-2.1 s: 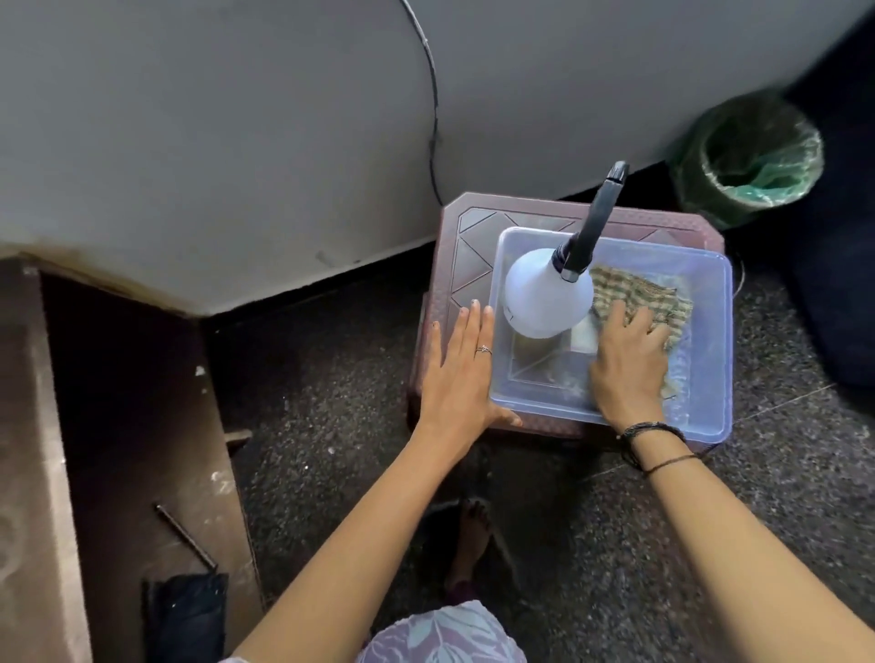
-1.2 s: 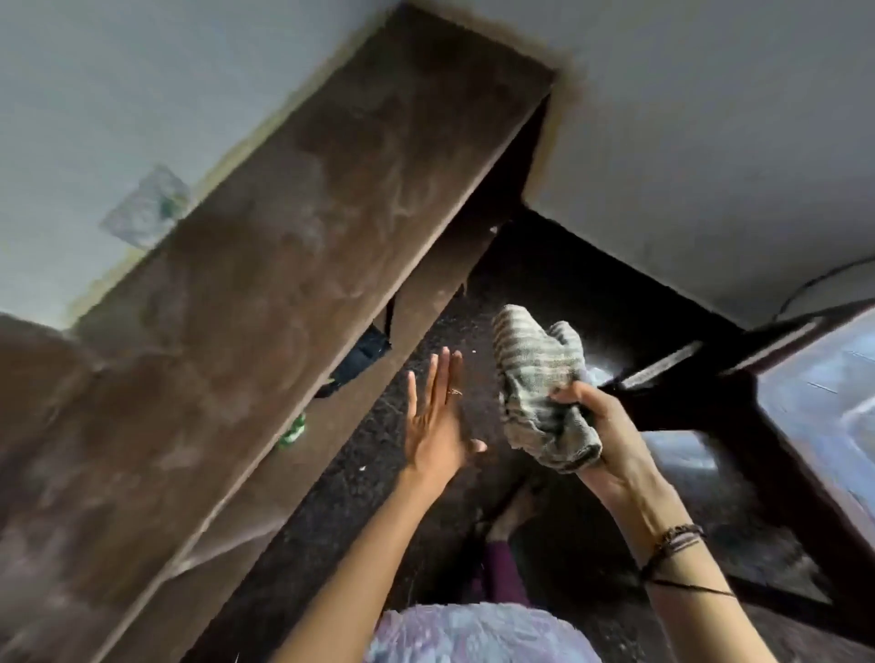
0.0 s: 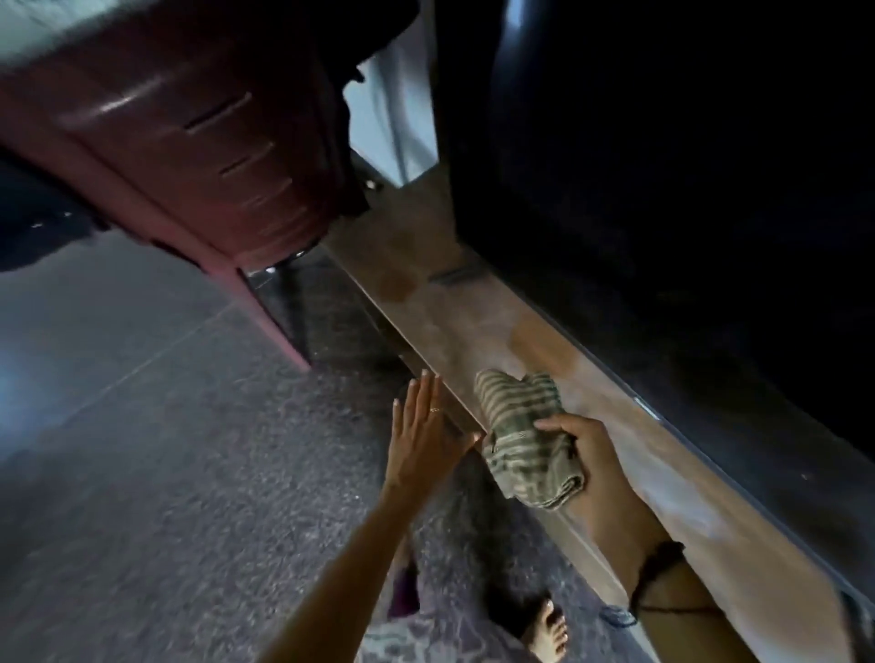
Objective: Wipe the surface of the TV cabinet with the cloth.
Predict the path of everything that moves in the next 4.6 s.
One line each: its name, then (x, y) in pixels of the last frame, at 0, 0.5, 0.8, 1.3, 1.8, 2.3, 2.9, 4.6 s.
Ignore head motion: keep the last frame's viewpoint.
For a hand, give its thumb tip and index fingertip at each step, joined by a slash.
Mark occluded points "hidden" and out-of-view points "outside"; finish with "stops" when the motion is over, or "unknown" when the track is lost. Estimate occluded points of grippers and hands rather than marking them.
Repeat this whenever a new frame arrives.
checkered cloth: (528, 437) (399, 245) (382, 255) (361, 254) (402, 246) (428, 238) (478, 229) (445, 238)
left hand: (486, 428)/(433, 368) (361, 265)/(351, 251) (346, 246)/(336, 242) (355, 266)/(346, 262) (362, 227)/(340, 219) (375, 242)/(366, 218) (379, 240)/(373, 224) (374, 237)/(373, 225)
right hand: (535, 431)/(509, 387) (392, 226)/(394, 219) (358, 262)/(375, 237) (350, 274)/(341, 258) (387, 253)/(385, 236) (409, 242)/(427, 230) (452, 237)/(470, 230) (428, 250)/(454, 228)

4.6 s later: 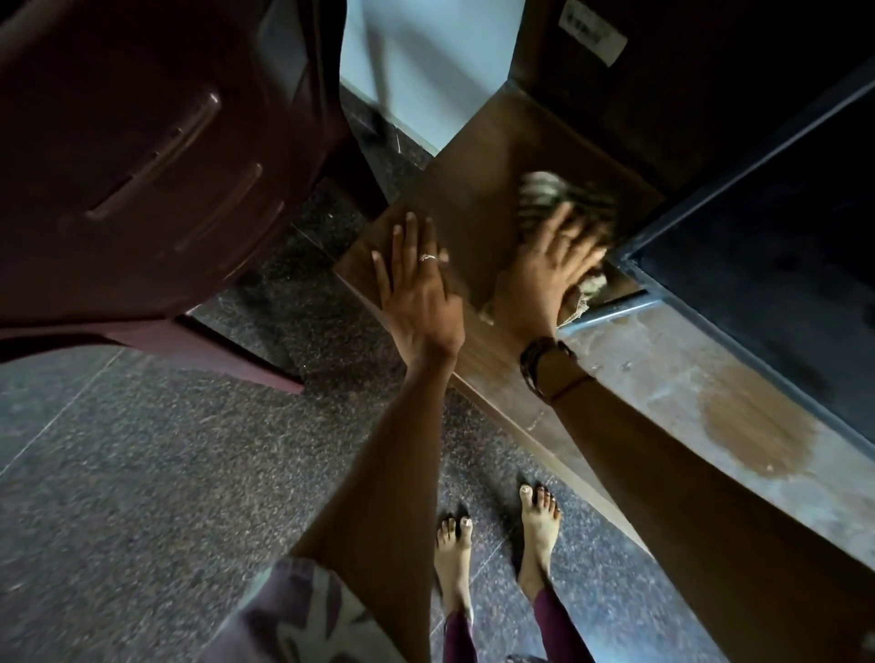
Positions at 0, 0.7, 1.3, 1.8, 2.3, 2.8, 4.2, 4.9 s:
checkered cloth: (558, 235) (582, 395) (671, 371) (717, 375) (741, 401) (717, 403) outside outside
left hand: (438, 254)/(417, 219) (539, 314)/(520, 262) (606, 359)/(562, 311) (601, 357)/(561, 312) (595, 370)/(582, 318) (601, 392)/(645, 355) (615, 392)/(646, 358) (874, 544)/(862, 487)
right hand: (529, 260)/(571, 214) (547, 447)/(523, 384) (625, 376)/(629, 322) (687, 362)/(692, 318) (708, 352)/(713, 333) (716, 360)/(707, 333) (838, 600)/(867, 564) (839, 625)/outside

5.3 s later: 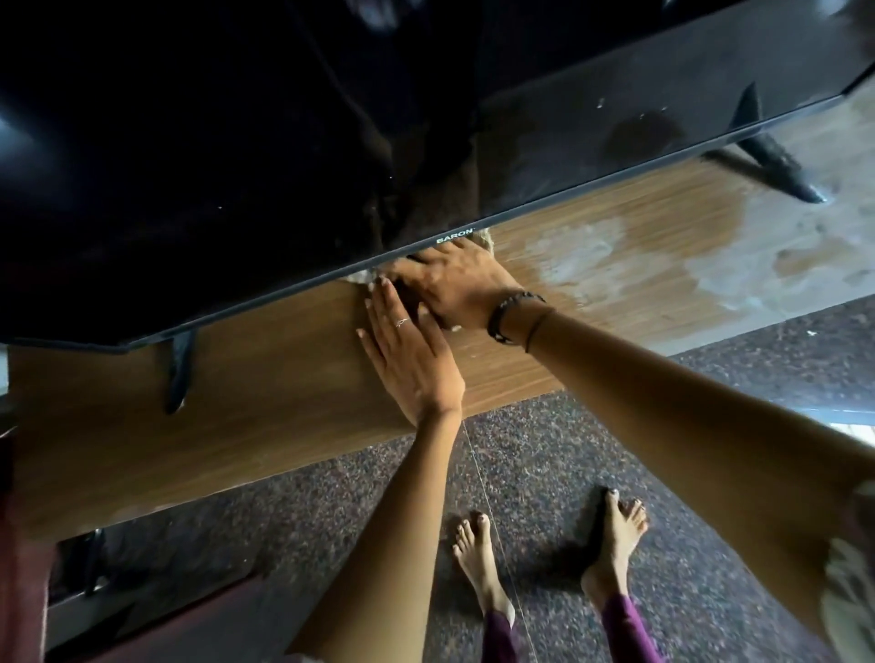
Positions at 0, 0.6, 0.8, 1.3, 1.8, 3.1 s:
checkered cloth: (435, 262) (537, 261) (480, 256) (645, 233) (683, 252) (738, 203)
left hand: (420, 309)/(380, 283) (424, 311)/(389, 285) (424, 313)/(392, 284) (428, 305)/(394, 284) (577, 274)/(559, 251) (598, 277)/(578, 253)
right hand: (411, 281)/(392, 257) (455, 293)/(468, 248) (453, 299)/(434, 272) (563, 274)/(583, 214) (658, 309)/(648, 263) (657, 226)/(680, 196)

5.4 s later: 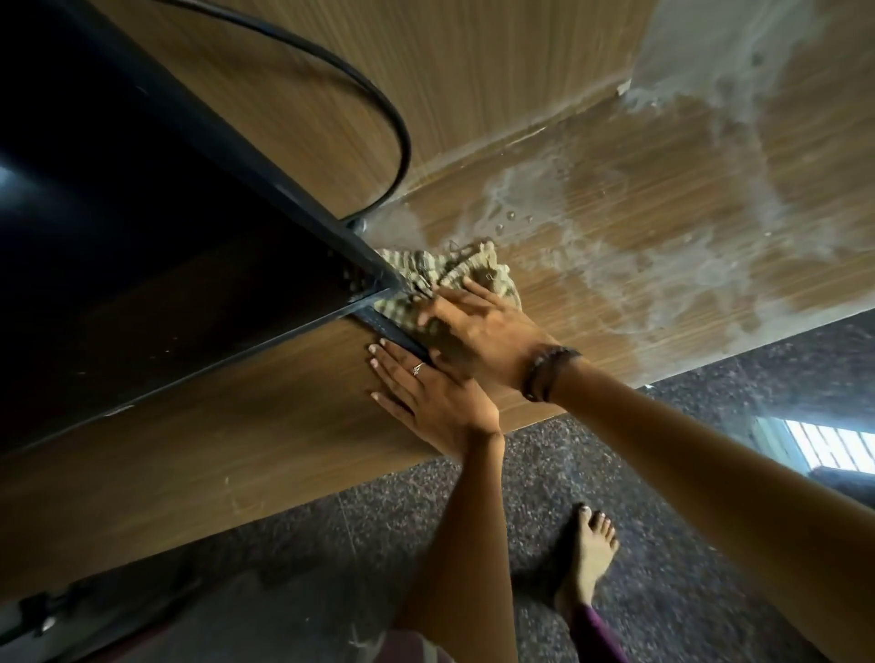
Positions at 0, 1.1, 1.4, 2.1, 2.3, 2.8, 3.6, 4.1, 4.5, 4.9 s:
checkered cloth: (448, 283) (423, 253) (443, 206) (494, 199) (651, 136) (574, 287) (734, 277) (688, 278) (811, 155) (624, 129)
left hand: (429, 362)/(384, 347) (425, 354)/(384, 346) (426, 355)/(386, 346) (460, 344)/(436, 306) (460, 347)/(448, 308) (471, 340)/(449, 307) (547, 314)/(508, 284) (627, 241)/(579, 216) (631, 234)/(588, 209) (635, 223)/(587, 211)
right hand: (435, 342)/(417, 298) (429, 295)/(412, 291) (458, 224)/(428, 196) (509, 240)/(476, 197) (622, 206)/(630, 128) (593, 333)/(572, 274) (730, 349)/(727, 270) (684, 355)/(651, 288) (755, 246)/(752, 154) (616, 177)/(576, 136)

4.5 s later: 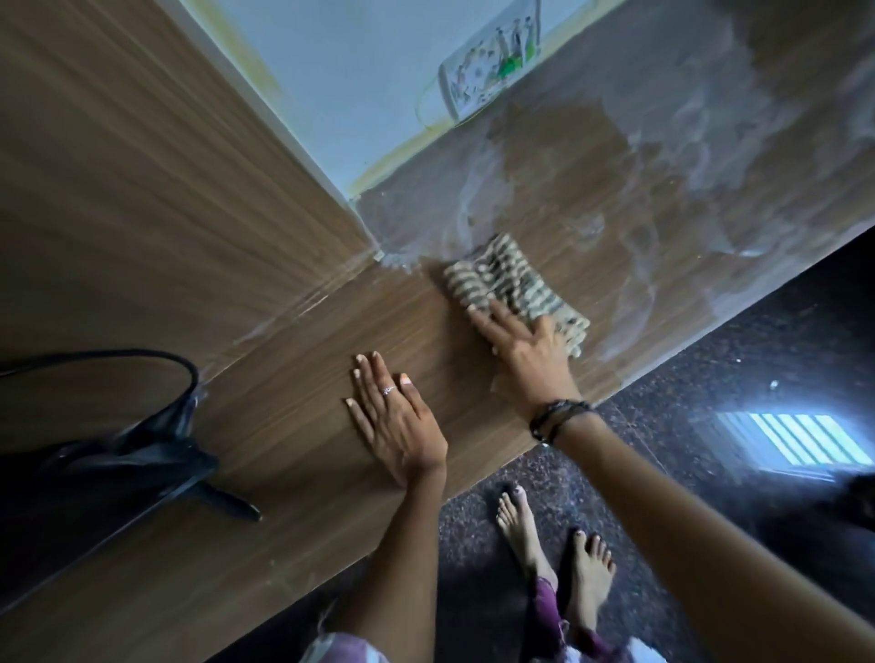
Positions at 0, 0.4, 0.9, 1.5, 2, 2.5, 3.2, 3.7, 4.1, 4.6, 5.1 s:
checkered cloth: (514, 295) (378, 293) (456, 268) (411, 220) (497, 138) (468, 152) (571, 110) (591, 201) (450, 360) (659, 239) (769, 201)
left hand: (399, 378)/(371, 357) (396, 372)/(372, 358) (392, 374)/(371, 358) (397, 371)/(379, 352) (434, 268)/(412, 245) (431, 265)/(406, 245) (433, 266)/(410, 247) (427, 275)/(409, 245) (402, 257)/(396, 240) (524, 271)/(518, 246) (564, 211)/(555, 183)
right hand: (499, 368)/(471, 302) (381, 331)/(339, 308) (459, 345)/(425, 280) (406, 278)/(377, 224) (495, 183)/(469, 138) (468, 195)/(440, 156) (566, 169)/(548, 121) (613, 257)/(574, 201) (437, 427)/(406, 406) (650, 307)/(621, 241) (775, 257)/(748, 191)

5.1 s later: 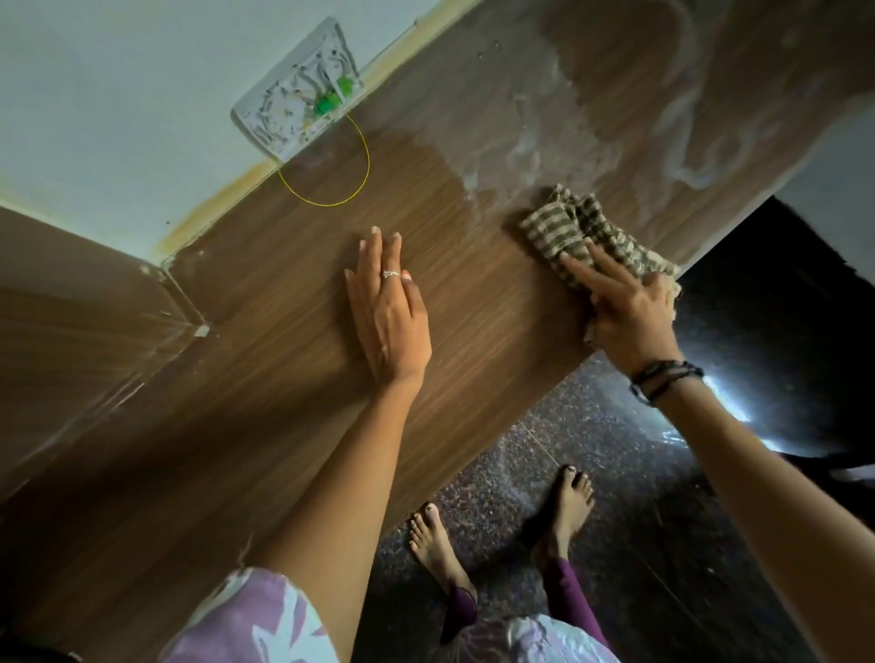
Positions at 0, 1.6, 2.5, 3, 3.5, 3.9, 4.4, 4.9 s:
checkered cloth: (596, 250) (352, 135) (415, 110) (488, 178) (633, 190) (622, 226) (592, 132) (554, 61)
left hand: (398, 272)/(389, 237) (388, 249)/(360, 219) (391, 251)/(366, 222) (394, 249)/(367, 219) (419, 253)/(396, 231) (515, 200)/(488, 177) (473, 130)/(445, 110) (485, 126)/(451, 110)
right hand: (608, 305)/(576, 242) (383, 139)/(330, 137) (424, 174)/(379, 127) (496, 252)/(455, 205) (616, 278)/(585, 209) (671, 272)/(603, 234) (628, 153)/(557, 145) (583, 94)/(518, 73)

